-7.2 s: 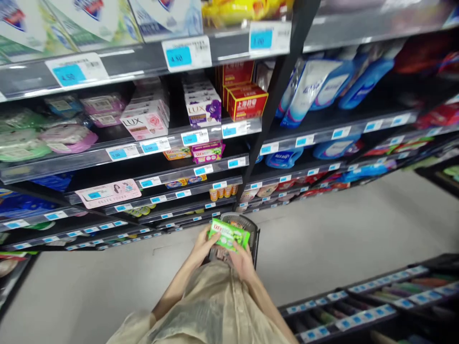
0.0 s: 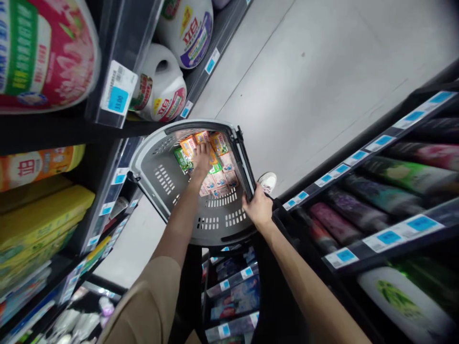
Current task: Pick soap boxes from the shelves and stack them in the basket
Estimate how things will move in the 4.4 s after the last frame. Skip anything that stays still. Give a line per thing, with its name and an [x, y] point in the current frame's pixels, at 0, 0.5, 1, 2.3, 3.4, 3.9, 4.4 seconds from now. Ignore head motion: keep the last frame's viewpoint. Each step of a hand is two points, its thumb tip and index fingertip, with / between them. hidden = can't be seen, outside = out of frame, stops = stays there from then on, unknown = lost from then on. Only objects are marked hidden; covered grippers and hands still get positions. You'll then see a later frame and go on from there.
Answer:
orange soap pack: [203, 142] [196, 264] hidden hidden hidden hidden hidden
orange soap pack: [189, 147] [189, 147] [189, 147] [189, 147] [189, 147] [189, 147] [177, 197]
left hand: [213, 162]/[207, 142] [212, 274]/[195, 230] unknown
right hand: [245, 193]/[254, 183] [232, 224]/[242, 207] unknown

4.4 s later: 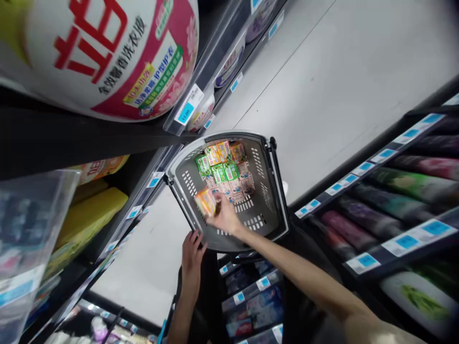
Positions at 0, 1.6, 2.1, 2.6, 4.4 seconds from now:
orange soap pack: [207, 202] outside outside outside outside
left hand: [199, 251]/[194, 235] outside/[194, 325] unknown
right hand: [208, 218]/[211, 197] outside/[205, 295] unknown

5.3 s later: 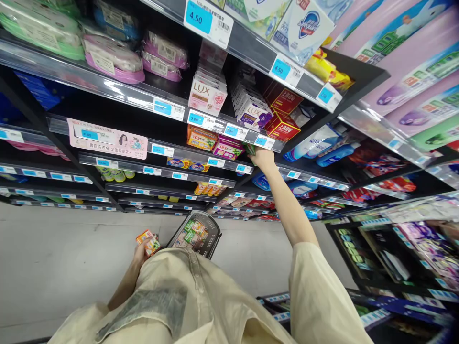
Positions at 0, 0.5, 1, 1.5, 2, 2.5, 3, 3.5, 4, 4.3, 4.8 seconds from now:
orange soap pack: [148, 243] [146, 237] [144, 229] [183, 209] [216, 206] [220, 205] [203, 206] [192, 168] [205, 138] [206, 140] [211, 142]
right hand: [249, 155]/[255, 147] [239, 144]/[245, 130] [247, 152]/[248, 142] [215, 217]/[212, 210] [229, 207]/[226, 206] [231, 204]/[230, 203] [229, 210]/[220, 211] [221, 212]/[212, 208] [236, 225]/[227, 225] stops

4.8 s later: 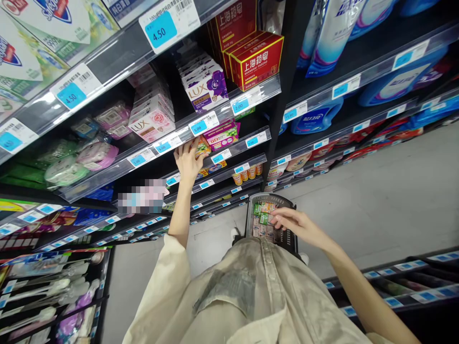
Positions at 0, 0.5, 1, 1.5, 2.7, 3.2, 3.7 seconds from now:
left hand: [209, 152]/[200, 140] [207, 154]/[203, 138] [199, 149]/[184, 139] [199, 150]/[184, 138] unknown
right hand: [277, 217]/[270, 216] [273, 236]/[266, 231] [274, 244]/[265, 238] [272, 247]/[263, 242] [217, 140]/[228, 124] [218, 137]/[232, 124] [221, 135]/[231, 116]

